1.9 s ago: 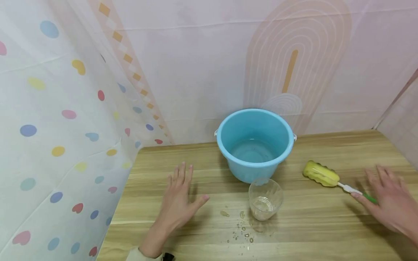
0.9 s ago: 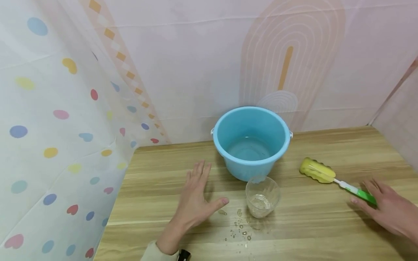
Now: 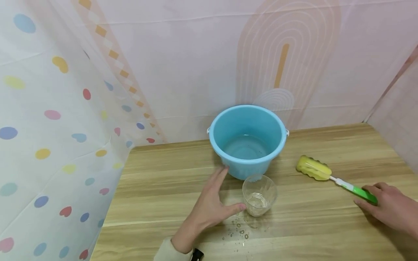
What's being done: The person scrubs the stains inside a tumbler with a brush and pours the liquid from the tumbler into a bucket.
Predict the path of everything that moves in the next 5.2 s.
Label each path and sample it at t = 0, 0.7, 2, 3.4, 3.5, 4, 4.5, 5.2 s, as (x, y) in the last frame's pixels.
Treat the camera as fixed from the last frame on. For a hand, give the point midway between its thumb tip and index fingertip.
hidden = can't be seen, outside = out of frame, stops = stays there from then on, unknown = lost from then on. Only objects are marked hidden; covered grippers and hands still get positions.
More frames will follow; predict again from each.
yellow sponge brush with green and white handle: (336, 181) (335, 180) (336, 177) (338, 175) (339, 175) (345, 170) (353, 165) (349, 158)
left hand: (227, 183) (243, 191) (252, 194) stops
right hand: (349, 192) (353, 196) (354, 190) (356, 191) (357, 190) (365, 187) (371, 181) (369, 176)

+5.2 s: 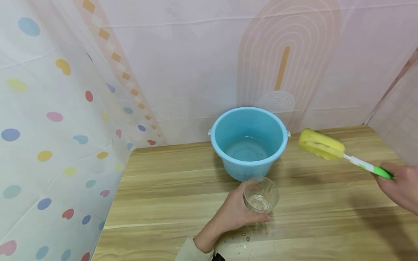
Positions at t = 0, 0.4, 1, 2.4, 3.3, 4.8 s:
yellow sponge brush with green and white handle: (351, 159) (343, 158) (334, 163) (309, 180) (294, 180) (269, 185)
right hand: (371, 177) (366, 172) (354, 173) (336, 176) (320, 169) (278, 163)

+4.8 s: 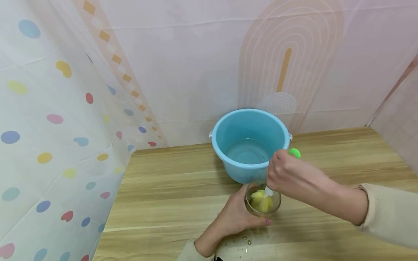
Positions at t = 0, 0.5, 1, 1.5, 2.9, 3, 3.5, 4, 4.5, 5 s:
yellow sponge brush with green and white handle: (270, 188) (264, 195) (267, 191) (271, 194) (270, 187) (271, 187) (275, 192) (270, 195) (265, 195) (265, 187)
right hand: (280, 166) (269, 177) (269, 173) (279, 176) (275, 167) (277, 167) (287, 173) (284, 176) (272, 173) (270, 166)

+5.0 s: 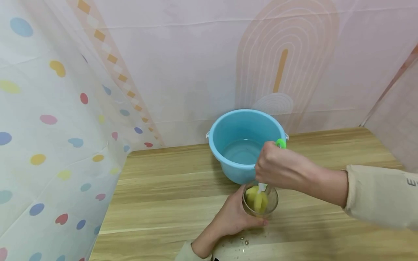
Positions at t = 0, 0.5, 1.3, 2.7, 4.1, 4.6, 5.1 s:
yellow sponge brush with green and white handle: (263, 186) (272, 182) (268, 191) (278, 185) (280, 172) (284, 181) (274, 181)
right hand: (267, 165) (280, 160) (282, 167) (301, 162) (303, 148) (315, 154) (302, 153)

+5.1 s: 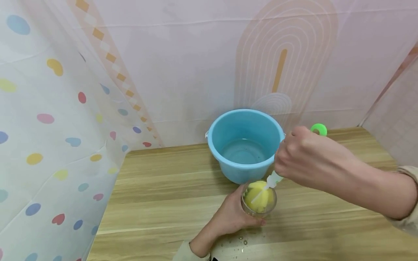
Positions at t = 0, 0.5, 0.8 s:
yellow sponge brush with green and white handle: (272, 181) (276, 168) hidden
right hand: (301, 153) (303, 142) unknown

